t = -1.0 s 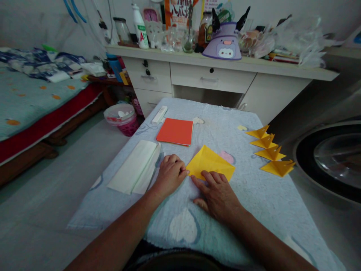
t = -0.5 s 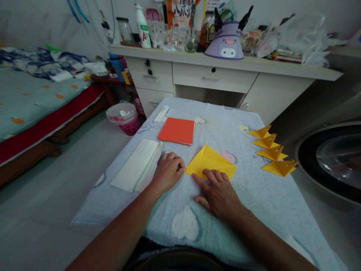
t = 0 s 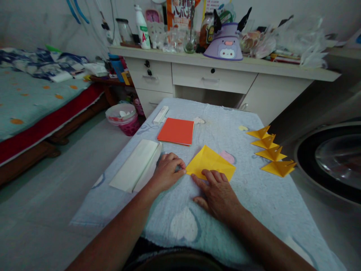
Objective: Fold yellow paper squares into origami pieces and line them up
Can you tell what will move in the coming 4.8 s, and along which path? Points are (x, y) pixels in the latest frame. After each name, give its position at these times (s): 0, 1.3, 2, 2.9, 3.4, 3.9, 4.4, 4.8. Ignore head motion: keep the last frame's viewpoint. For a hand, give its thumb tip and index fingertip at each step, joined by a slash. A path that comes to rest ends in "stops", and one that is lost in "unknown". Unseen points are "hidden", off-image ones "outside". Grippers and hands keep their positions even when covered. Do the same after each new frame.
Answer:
right hand: (193, 199)/(192, 176) (193, 197)/(193, 175) (193, 199)/(192, 176) (191, 199)/(191, 175) (191, 199)/(191, 176) (206, 203)/(203, 180) (224, 207)/(218, 185) (232, 210)/(226, 189)

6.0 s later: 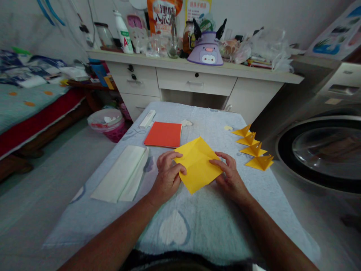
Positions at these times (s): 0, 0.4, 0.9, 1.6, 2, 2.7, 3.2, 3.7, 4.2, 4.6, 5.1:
yellow paper square: (198, 164) (199, 168) (204, 158) (200, 166) (200, 168) (197, 167) stops
left hand: (177, 172)/(184, 174) (178, 170)/(187, 164) (184, 176)/(188, 176) (181, 176)/(182, 178) (181, 179)/(182, 177) (178, 178)/(178, 175) (179, 176)/(177, 175) stops
right hand: (218, 174)/(210, 162) (214, 177)/(210, 179) (213, 181)/(210, 181) (208, 191)/(204, 190) (206, 190)/(202, 189) (206, 178)/(205, 178) (206, 178)/(207, 179) (209, 177)/(212, 181) (210, 175)/(212, 180) (210, 175)/(212, 179) (210, 175)/(207, 171)

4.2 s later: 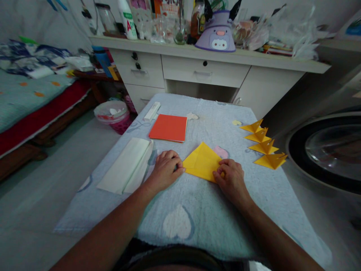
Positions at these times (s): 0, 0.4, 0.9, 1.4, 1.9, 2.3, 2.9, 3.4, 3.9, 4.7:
right hand: (216, 171)/(217, 176) (216, 171)/(217, 176) (216, 171)/(212, 166) (204, 177)/(206, 181) (197, 190)/(192, 176) (196, 193)/(193, 178) (195, 196)/(191, 177) stops

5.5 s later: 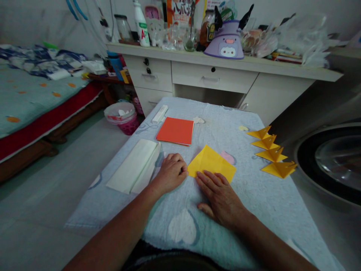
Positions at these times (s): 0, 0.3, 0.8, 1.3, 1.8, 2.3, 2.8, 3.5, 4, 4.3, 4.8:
left hand: (185, 171)/(186, 174) (185, 171)/(185, 173) (178, 171)/(185, 168) (184, 169)/(186, 168) (176, 171)/(186, 167) (179, 166)/(186, 165) (178, 166)/(186, 165) (182, 172)/(184, 172) (182, 171)/(184, 172) (181, 170)/(184, 172) (183, 169)/(185, 169)
right hand: (197, 207)/(195, 180) (197, 207)/(195, 180) (196, 205)/(193, 179) (190, 201)/(190, 176) (188, 200)/(188, 174) (181, 204)/(184, 175) (185, 210)/(186, 178) (186, 202)/(189, 176) stops

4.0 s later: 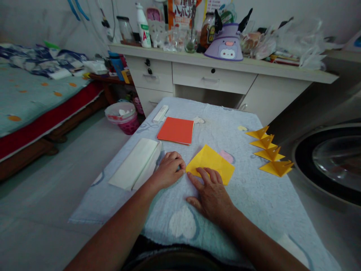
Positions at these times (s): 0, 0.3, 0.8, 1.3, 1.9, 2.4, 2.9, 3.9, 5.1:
left hand: (182, 169)/(184, 170) (181, 169)/(184, 170) (184, 168)/(185, 167) (181, 169)/(184, 167) (183, 171)/(189, 168) (192, 186)/(200, 180) (197, 192)/(202, 178) (198, 195)/(204, 180) (201, 198)/(207, 180)
right hand: (186, 199)/(188, 174) (185, 199)/(188, 174) (185, 199)/(189, 174) (185, 198)/(188, 174) (194, 202)/(195, 176) (198, 203)/(199, 178) (202, 204)/(202, 178) (220, 177)/(223, 174) (220, 176)/(222, 181)

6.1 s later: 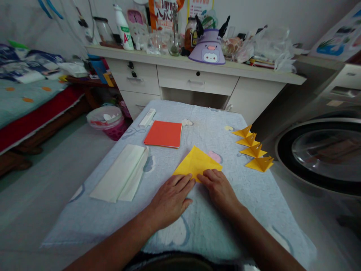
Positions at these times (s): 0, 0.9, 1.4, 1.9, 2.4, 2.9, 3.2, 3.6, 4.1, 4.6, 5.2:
left hand: (191, 200)/(196, 182) (184, 195)/(186, 181) (182, 195)/(184, 181) (182, 195)/(185, 181) (180, 194)/(183, 179) (180, 194)/(183, 179) (180, 195)/(184, 180) (179, 193)/(181, 180) (177, 194)/(178, 178) (171, 187)/(173, 175) (181, 193)/(184, 180)
right hand: (203, 183)/(196, 179) (208, 193)/(197, 180) (233, 199)/(218, 188) (195, 198)/(197, 176) (195, 197)/(198, 177) (194, 195)/(197, 178) (186, 202)/(186, 181) (183, 201)/(184, 179) (184, 201)/(185, 179) (184, 201)/(185, 179) (202, 204)/(202, 184)

